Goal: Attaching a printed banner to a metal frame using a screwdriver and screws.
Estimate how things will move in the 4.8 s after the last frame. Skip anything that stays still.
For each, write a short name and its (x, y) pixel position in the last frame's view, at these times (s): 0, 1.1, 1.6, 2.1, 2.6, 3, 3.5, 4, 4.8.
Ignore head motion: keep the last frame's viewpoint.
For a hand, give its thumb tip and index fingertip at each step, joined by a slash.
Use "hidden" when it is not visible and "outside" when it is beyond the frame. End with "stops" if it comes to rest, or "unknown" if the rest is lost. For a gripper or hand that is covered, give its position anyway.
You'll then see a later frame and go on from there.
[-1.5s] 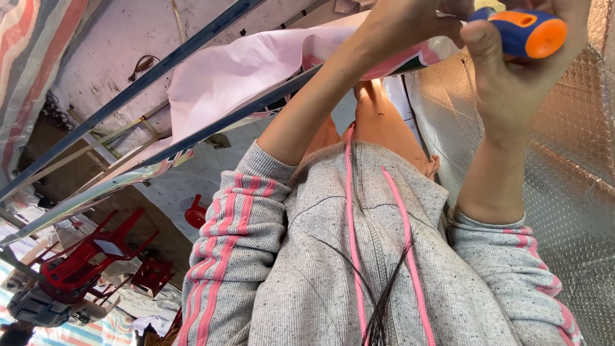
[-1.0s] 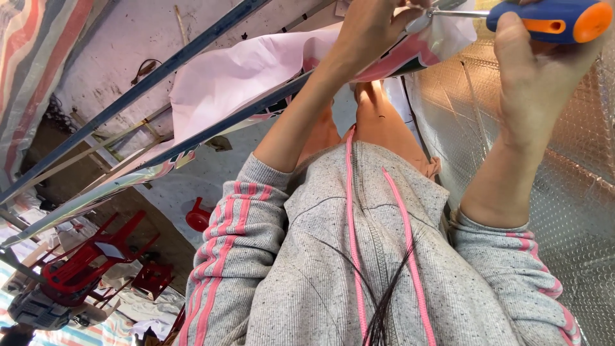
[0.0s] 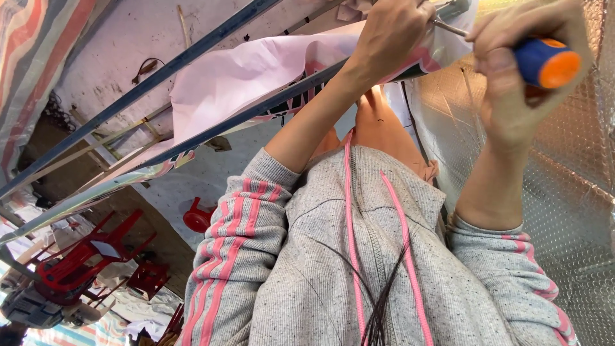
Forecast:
blue and orange screwdriver: (524, 56) (466, 23) (467, 17) (467, 16) (469, 15) (470, 15) (469, 13) (471, 12) (511, 13)
printed vinyl banner: (264, 77) (279, 76) (292, 80) (295, 80) (294, 63) (286, 75) (291, 70) (286, 72) (286, 73)
left hand: (419, 16)/(415, 27) (423, 6)/(419, 31) (414, 14)/(419, 24) (404, 18)/(417, 21) (442, 10)/(430, 16) (399, 18)/(412, 23) (414, 16)/(411, 33) (403, 13)/(414, 21) (424, 28)/(422, 20)
right hand: (497, 41)/(511, 38) (450, 24)/(470, 32) (452, 21)/(467, 24) (449, 19)/(468, 27) (449, 18)/(468, 21) (450, 20)/(468, 24) (447, 18)/(465, 23) (447, 18)/(464, 22) (487, 2)/outside

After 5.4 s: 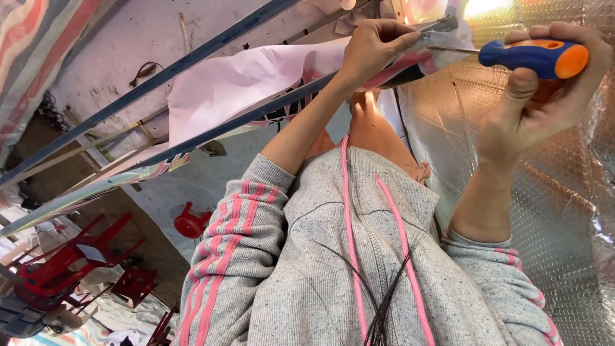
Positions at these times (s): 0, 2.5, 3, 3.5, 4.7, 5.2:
blue and orange screwdriver: (514, 56) hidden (500, 25) (500, 36) (495, 60) (498, 52)

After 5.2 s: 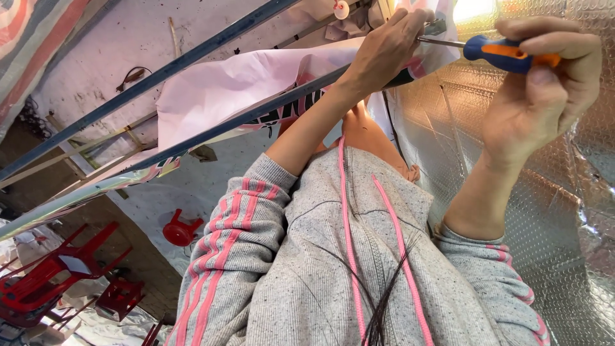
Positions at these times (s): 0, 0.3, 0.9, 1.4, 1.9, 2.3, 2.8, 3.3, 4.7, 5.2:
blue and orange screwdriver: (490, 52) (484, 59) (492, 49) (489, 57) (541, 85) (463, 68) (456, 59) (455, 57) stops
printed vinyl banner: (255, 85) (255, 85) (256, 83) (257, 85) (259, 85) (267, 83) (280, 83) (280, 84) (289, 79) (293, 77)
left hand: (417, 28)/(423, 24) (415, 30)/(426, 18) (419, 31)/(425, 22) (414, 31)/(426, 17) (414, 34)/(421, 22) (421, 39)/(410, 36) (421, 35)/(417, 33) (419, 37)/(419, 38) (417, 28)/(410, 35) (416, 58)/(390, 78)
right hand: (536, 67)/(530, 48) (524, 73)/(530, 53) (561, 64)/(526, 39) (509, 74)/(524, 49) outside/(594, 99) (435, 50)/(454, 38) (434, 39)/(448, 43) (434, 41)/(442, 47) (434, 38)/(439, 48) (432, 40)/(435, 44)

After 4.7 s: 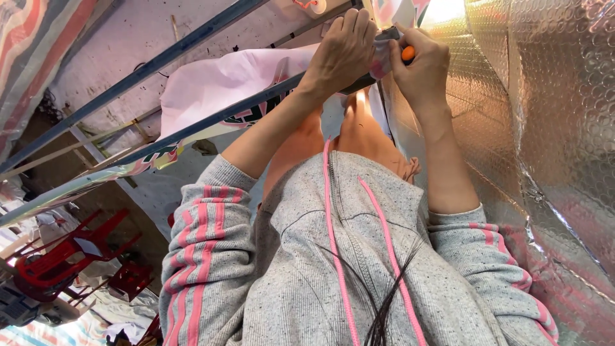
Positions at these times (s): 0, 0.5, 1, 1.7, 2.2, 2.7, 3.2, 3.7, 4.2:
blue and orange screwdriver: (407, 55) (409, 59) (405, 115) (445, 146) (418, 142) (395, 138) (376, 135) (406, 160) (439, 188)
printed vinyl banner: (245, 82) (252, 83) (296, 90) (304, 114) (291, 118) (294, 94) (309, 78) (318, 114) (330, 120)
left hand: (368, 33)/(363, 40) (362, 64)/(342, 84) (254, 134)/(258, 132) (224, 168)/(219, 173) (203, 164)/(205, 166) (134, 131)/(137, 128) (127, 122)/(128, 124) (164, 155)/(159, 157) (198, 174)/(192, 174)
right hand: (390, 43)/(395, 53) (387, 45)/(391, 49) (382, 112)/(388, 101) (425, 146)/(430, 145) unknown

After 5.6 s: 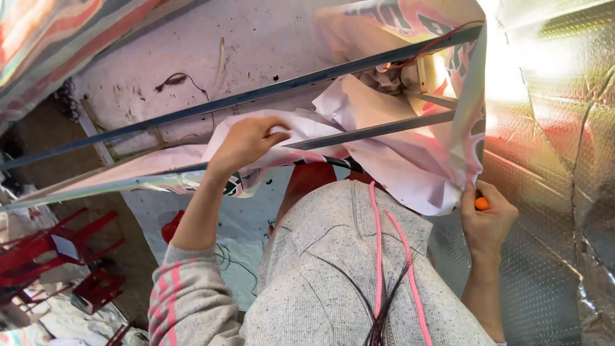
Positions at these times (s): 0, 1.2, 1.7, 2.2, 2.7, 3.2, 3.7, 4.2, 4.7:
blue and orange screwdriver: (482, 204) (467, 169) (393, 181) (351, 178) (334, 164) (213, 140) (206, 127) (205, 132) (181, 138)
printed vinyl banner: (365, 130) (308, 136) (308, 136) (308, 136) (308, 136) (308, 136) (143, 154) (153, 156) (138, 162)
rectangular metal frame: (274, 120) (274, 120) (274, 120) (274, 120) (274, 120) (145, 144) (129, 153) (134, 156) (122, 163)
left hand: (289, 134)/(289, 131) (189, 168)/(183, 156) (134, 221)/(136, 209) (120, 198)/(130, 202) (105, 194)/(127, 190) (66, 193)/(91, 195) (32, 188)/(58, 201) (54, 190)/(60, 195) (39, 196)/(50, 196)
right hand: (471, 184)/(468, 188) (419, 148)/(428, 126) (349, 158)/(352, 131) (325, 158)/(328, 144) (305, 146)/(310, 135) (187, 131)/(182, 118) (179, 117)/(179, 121) (174, 120)/(177, 122) (153, 128)/(151, 135)

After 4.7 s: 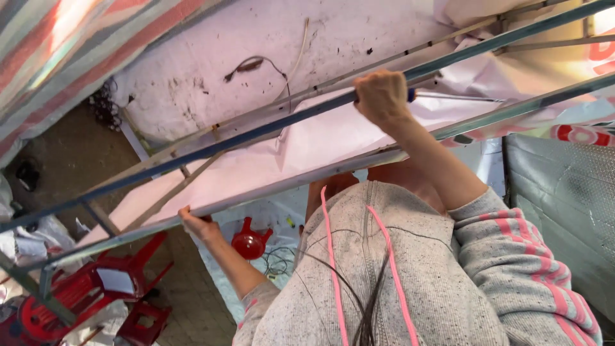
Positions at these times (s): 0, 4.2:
printed vinyl banner: (332, 139) (538, 56)
rectangular metal frame: (307, 144) (451, 84)
left hand: (188, 204)/(191, 205) (466, 49)/(465, 46)

